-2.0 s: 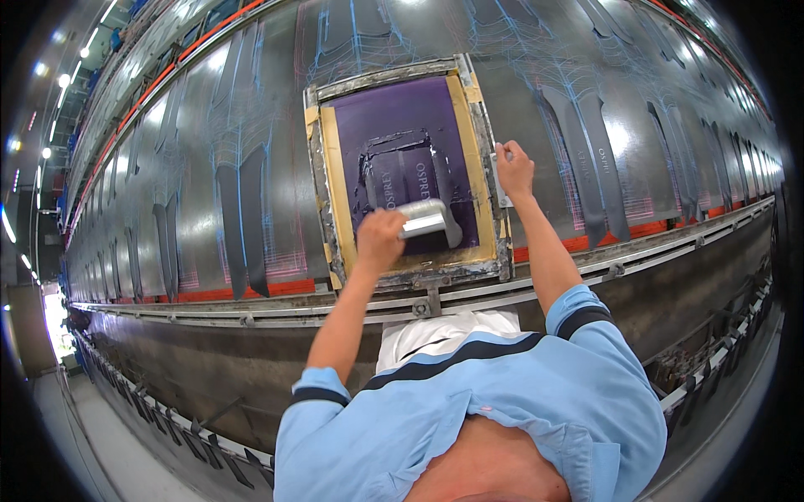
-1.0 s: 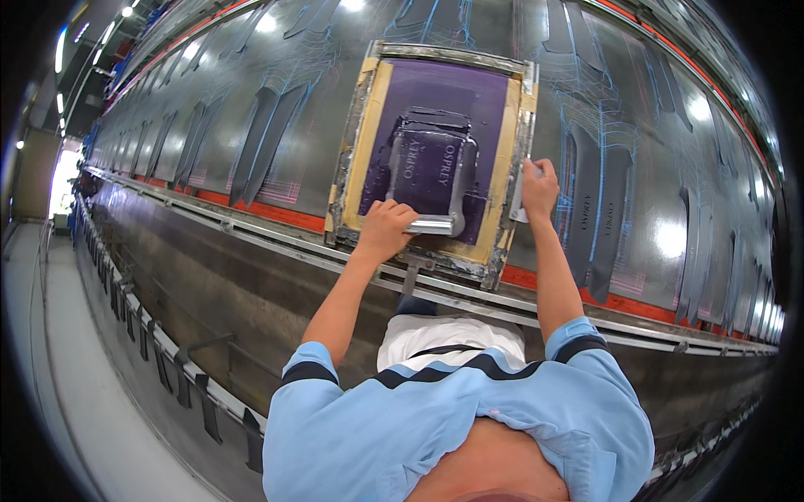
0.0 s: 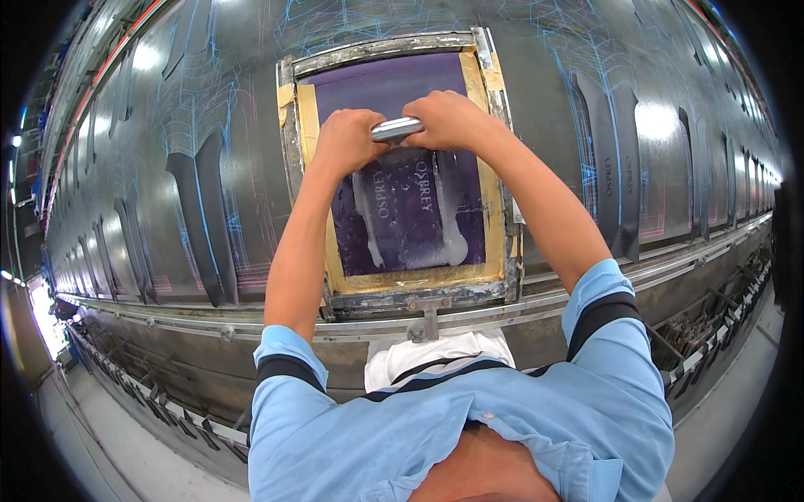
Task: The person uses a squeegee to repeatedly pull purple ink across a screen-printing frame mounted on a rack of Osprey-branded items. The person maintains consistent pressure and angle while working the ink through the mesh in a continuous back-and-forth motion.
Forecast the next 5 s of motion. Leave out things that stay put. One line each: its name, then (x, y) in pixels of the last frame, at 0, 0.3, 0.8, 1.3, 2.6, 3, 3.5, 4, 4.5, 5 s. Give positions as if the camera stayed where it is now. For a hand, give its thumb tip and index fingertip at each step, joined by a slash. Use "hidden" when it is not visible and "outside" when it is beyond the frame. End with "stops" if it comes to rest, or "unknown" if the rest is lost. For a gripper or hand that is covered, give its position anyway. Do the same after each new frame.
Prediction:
metal-handled squeegee: (394, 129) (420, 242) (395, 130) (409, 173) (423, 282) (397, 170) (433, 260) (419, 258) (453, 249) (348, 241)
left hand: (382, 147)/(380, 130) (398, 238)/(404, 229) (390, 150)/(382, 141) (393, 185)/(393, 175) (400, 294)/(412, 278) (375, 188)/(387, 170) (412, 278)/(421, 261) (392, 271)/(399, 261) (440, 234)/(457, 245) (353, 259)/(338, 256)
right hand: (410, 140)/(416, 124) (438, 232)/(434, 220) (418, 142)/(415, 131) (428, 183)/(430, 169) (513, 131)/(520, 133) (516, 138)/(521, 142) (527, 136)/(530, 140) (516, 133)/(518, 137) stops

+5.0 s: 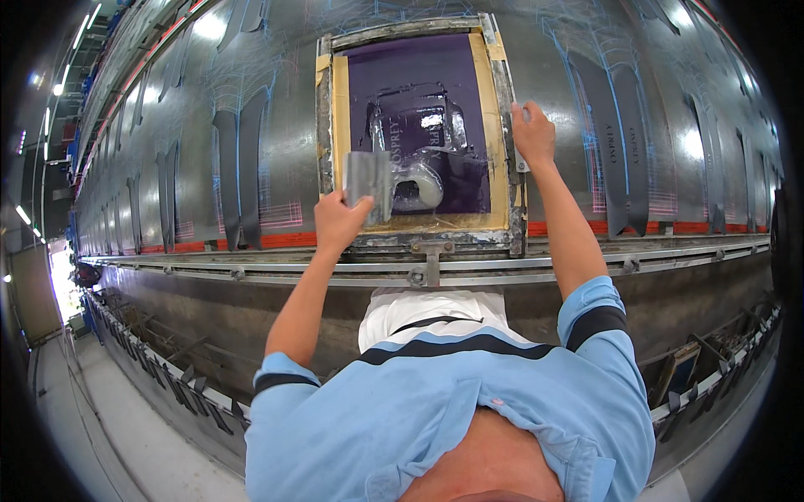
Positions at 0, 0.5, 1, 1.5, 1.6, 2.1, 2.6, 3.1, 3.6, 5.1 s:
metal-handled squeegee: (367, 184) (366, 151) (405, 123) (416, 129) (426, 181) (409, 96) (426, 174) (416, 95) (429, 185) (437, 204)
left hand: (369, 200)/(357, 199) (371, 164)/(356, 170) (398, 135)/(393, 126) (404, 141)/(407, 128) (410, 185)/(416, 168) (400, 112)/(400, 101) (409, 178)/(412, 165) (407, 106)/(404, 96) (410, 199)/(416, 183) (417, 218)/(423, 201)
right hand: (514, 105)/(522, 108) (513, 104)/(523, 109) (486, 96)/(500, 87) (436, 136)/(435, 125) (446, 178)/(443, 166) (425, 108)/(430, 100) (443, 178)/(440, 165) (431, 103)/(433, 94) (454, 149)/(462, 126) (518, 106)/(523, 113)

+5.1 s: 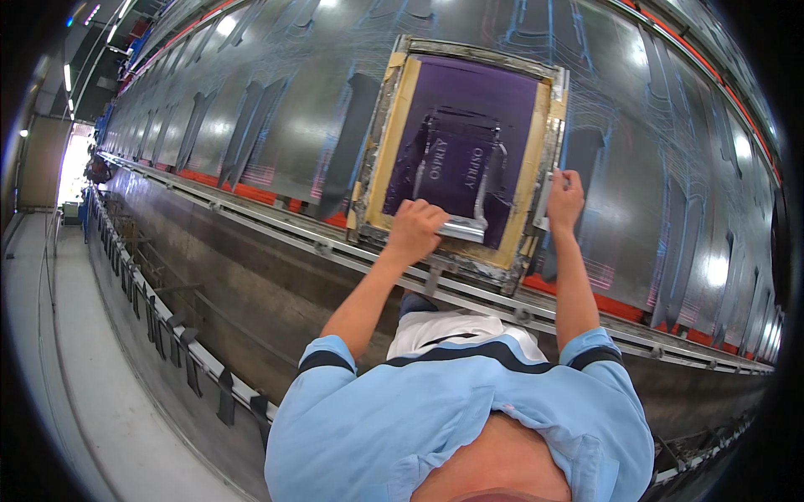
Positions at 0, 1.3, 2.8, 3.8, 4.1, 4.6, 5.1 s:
metal-handled squeegee: (456, 227) (464, 153) (471, 123) (436, 246) (456, 162) (454, 238) (449, 220)
left hand: (433, 233)/(445, 220) (452, 155)/(454, 151) (459, 128)/(460, 119) (414, 250)/(425, 238) (436, 166)/(447, 157) (432, 242)/(445, 233) (431, 224)/(438, 214)
right hand: (555, 168)/(557, 176) (479, 166)/(481, 158) (484, 134)/(487, 127) (561, 166)/(563, 174) (560, 167)/(560, 176) (568, 166)/(568, 177) (556, 165)/(556, 174)

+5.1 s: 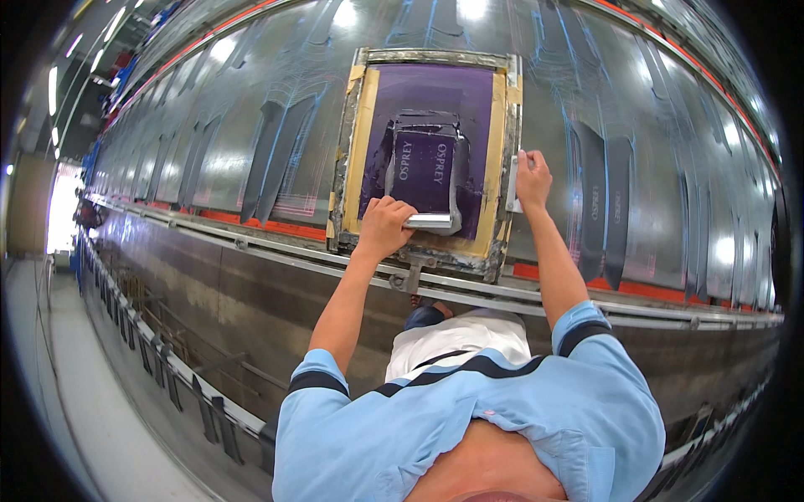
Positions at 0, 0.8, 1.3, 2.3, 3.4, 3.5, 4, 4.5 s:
metal-handled squeegee: (425, 221) (434, 126) (429, 205) (429, 196) (420, 204) (429, 217) (426, 184) (423, 220)
screen-printing frame with purple mesh: (427, 154) (424, 158) (424, 158) (424, 158) (424, 158) (443, 160) (430, 150) (434, 156)
left hand: (408, 227)/(413, 216) (425, 135)/(423, 127) (416, 204)/(419, 193) (413, 197)/(417, 187) (405, 212)/(411, 199) (410, 224)/(416, 210) (405, 195)/(411, 180) (399, 226)/(411, 220)
right hand: (521, 153)/(524, 161) (442, 134)/(451, 126) (446, 212)/(446, 199) (445, 205)/(447, 194) (473, 164)/(487, 148) (536, 153)/(544, 158) (525, 150)/(529, 159) (532, 143)/(537, 154)

